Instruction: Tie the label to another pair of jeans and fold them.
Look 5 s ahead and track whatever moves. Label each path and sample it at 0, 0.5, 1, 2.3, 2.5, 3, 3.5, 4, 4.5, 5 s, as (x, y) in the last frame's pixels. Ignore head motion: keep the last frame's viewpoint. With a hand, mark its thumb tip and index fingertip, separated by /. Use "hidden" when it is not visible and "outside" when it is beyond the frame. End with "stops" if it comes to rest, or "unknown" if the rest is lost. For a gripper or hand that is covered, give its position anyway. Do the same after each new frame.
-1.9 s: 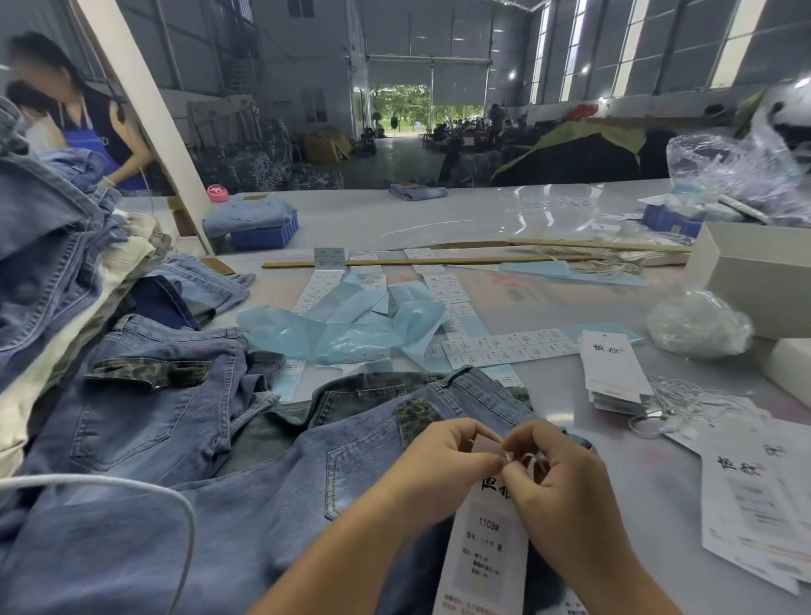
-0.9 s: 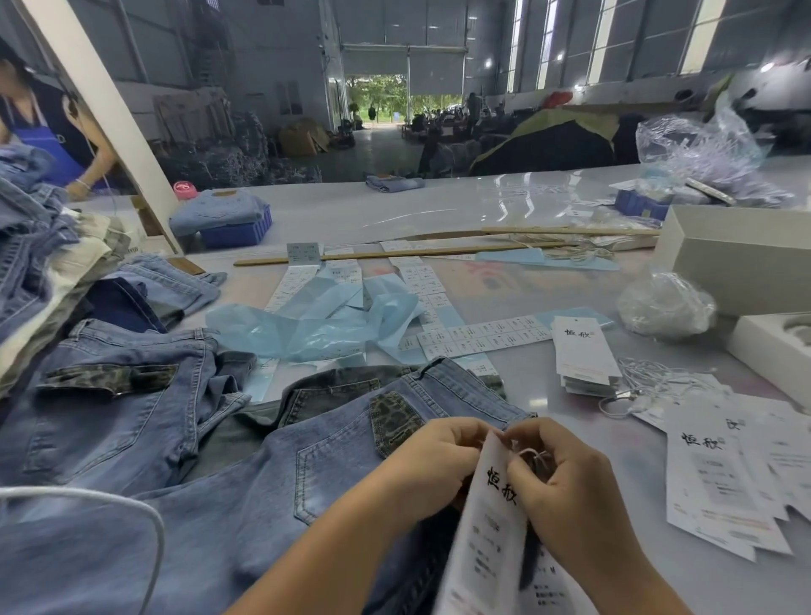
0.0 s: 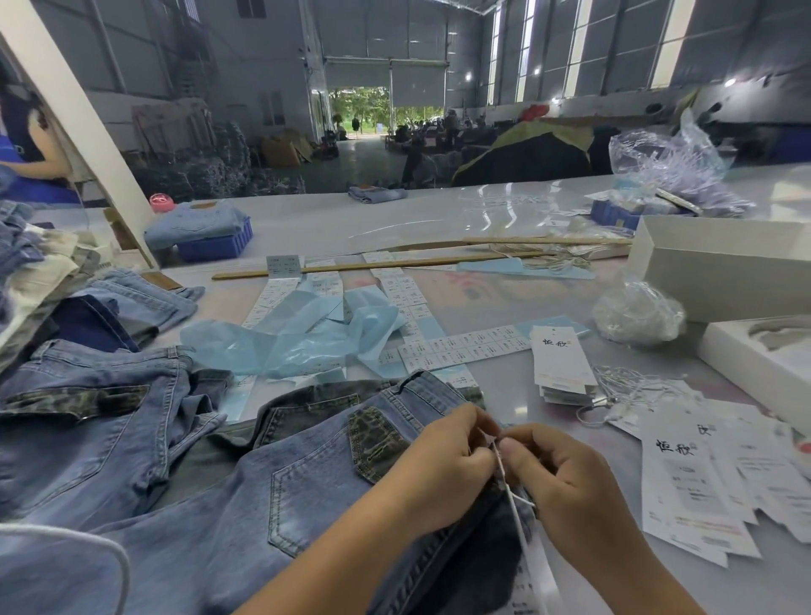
white hang tag with string: (530, 539) (521, 532) (520, 534) (524, 539) (521, 538) (508, 524) (504, 534) (504, 526) (506, 526) (538, 557)
left hand: (489, 444)/(504, 436) (504, 430)/(520, 413) (491, 433)/(484, 434) (475, 434)/(480, 440) (475, 433)/(476, 446) (433, 408)/(420, 432) (457, 388)/(463, 398) (454, 406)/(458, 427) (447, 426)/(447, 446) (437, 441)/(454, 442)
right hand: (500, 447)/(489, 448) (501, 450)/(496, 460) (505, 454)/(513, 475) (488, 446)/(492, 462) (489, 446)/(492, 462) (512, 452)/(507, 438) (482, 468)/(470, 434) (465, 434)/(468, 437) (475, 425)/(471, 421) (471, 474)/(461, 479)

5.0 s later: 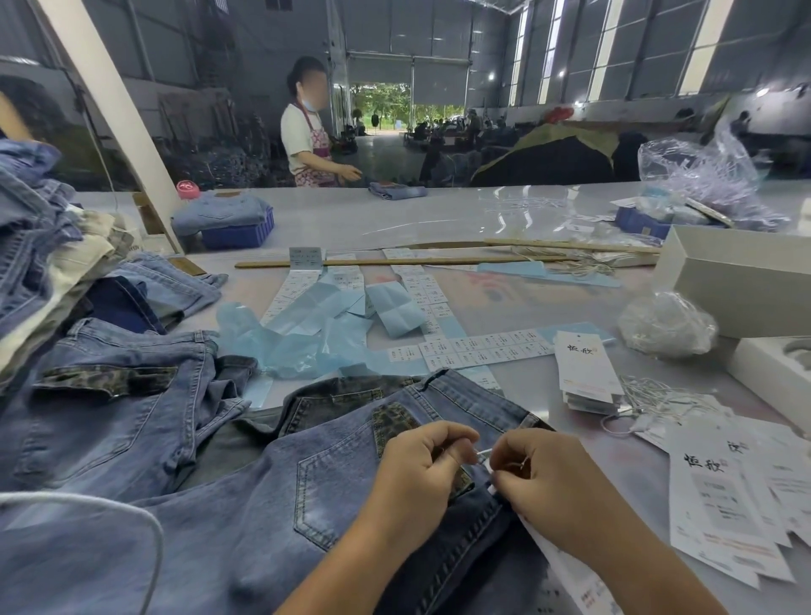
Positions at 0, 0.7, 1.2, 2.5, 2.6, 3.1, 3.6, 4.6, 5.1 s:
white hang tag with string: (568, 564) (532, 517) (555, 547) (554, 537) (554, 537) (550, 538) (552, 538) (595, 577) (617, 597)
left hand: (465, 441)/(484, 443) (463, 450)/(479, 449) (480, 444)/(490, 447) (506, 437)/(510, 451) (506, 437)/(509, 450) (507, 439)/(513, 455) (513, 443)/(510, 448) (514, 510)/(488, 451) (491, 469)/(483, 464)
right hand: (499, 476)/(489, 480) (495, 456)/(492, 465) (496, 437)/(482, 432) (510, 435)/(512, 445) (510, 435)/(510, 445) (507, 436)/(507, 445) (507, 442)/(509, 449) (533, 448)/(546, 419) (548, 443)/(540, 432)

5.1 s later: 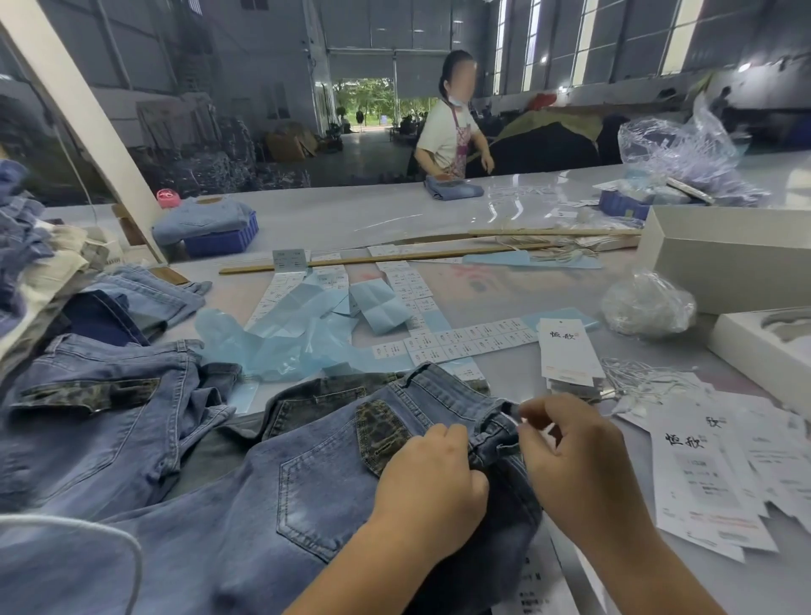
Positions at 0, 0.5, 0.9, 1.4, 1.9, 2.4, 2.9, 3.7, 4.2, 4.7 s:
light blue jeans with camouflage pocket flap: (286, 510) (256, 516) stops
left hand: (470, 459)/(462, 455) (434, 498)/(427, 475) (171, 420)/(175, 402) outside outside outside outside outside outside outside
right hand: (524, 430)/(516, 420) (421, 428)/(427, 416) (161, 439)/(158, 409) outside outside outside outside outside outside outside

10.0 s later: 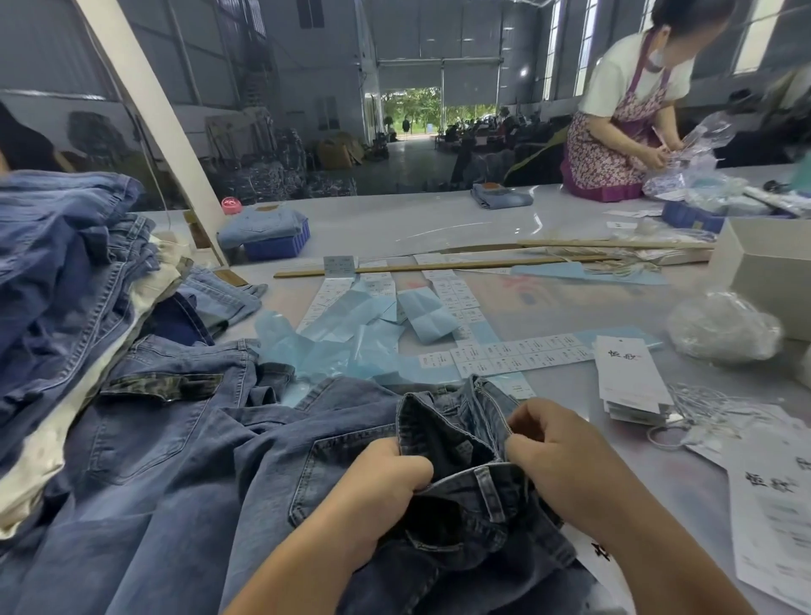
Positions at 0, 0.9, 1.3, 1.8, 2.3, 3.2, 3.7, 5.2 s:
left hand: (425, 490)/(420, 481) (457, 443)/(467, 410) (472, 458)/(468, 433) (465, 471)/(467, 435) (467, 471)/(462, 428) (461, 456)/(470, 450) (453, 456)/(460, 463) (441, 430)/(429, 457)
right hand: (504, 441)/(503, 441) (497, 430)/(485, 442) (498, 440)/(482, 423) (487, 445)/(468, 432) (490, 459)/(470, 439) (476, 452)/(468, 452) (479, 438)/(472, 426) (470, 455)/(469, 436)

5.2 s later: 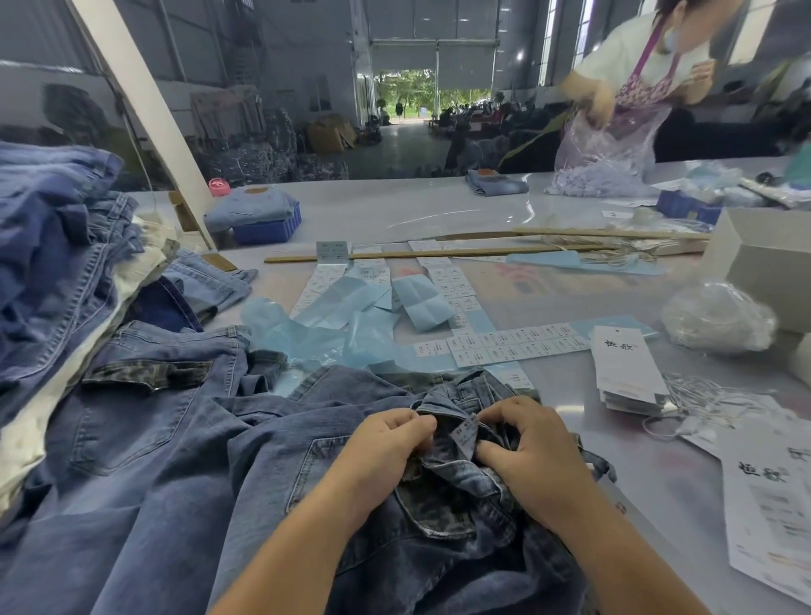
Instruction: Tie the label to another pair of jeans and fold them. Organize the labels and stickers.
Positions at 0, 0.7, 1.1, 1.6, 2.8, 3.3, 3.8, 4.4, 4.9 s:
gray-blue jeans with camouflage pocket flap: (310, 495) (322, 499) (366, 483) stops
crumpled blue sticker backing paper: (329, 327) (329, 327) (329, 327) (329, 327) (345, 328) (349, 322) (339, 320) (329, 320) (332, 327)
left hand: (440, 419)/(429, 446) (466, 410)/(462, 441) (343, 345)/(347, 351) (300, 351)/(282, 346) (330, 358)/(336, 347) (333, 359)/(342, 348) (326, 352)/(325, 338) (336, 358)/(339, 348) (308, 361)/(320, 348)
right hand: (469, 445)/(469, 426) (473, 409)/(472, 396) (335, 297)/(334, 282) (310, 342)/(310, 343) (341, 358)/(342, 358) (344, 360)/(367, 342) (347, 349)/(344, 344) (319, 327)/(321, 327) (348, 336)/(360, 314)

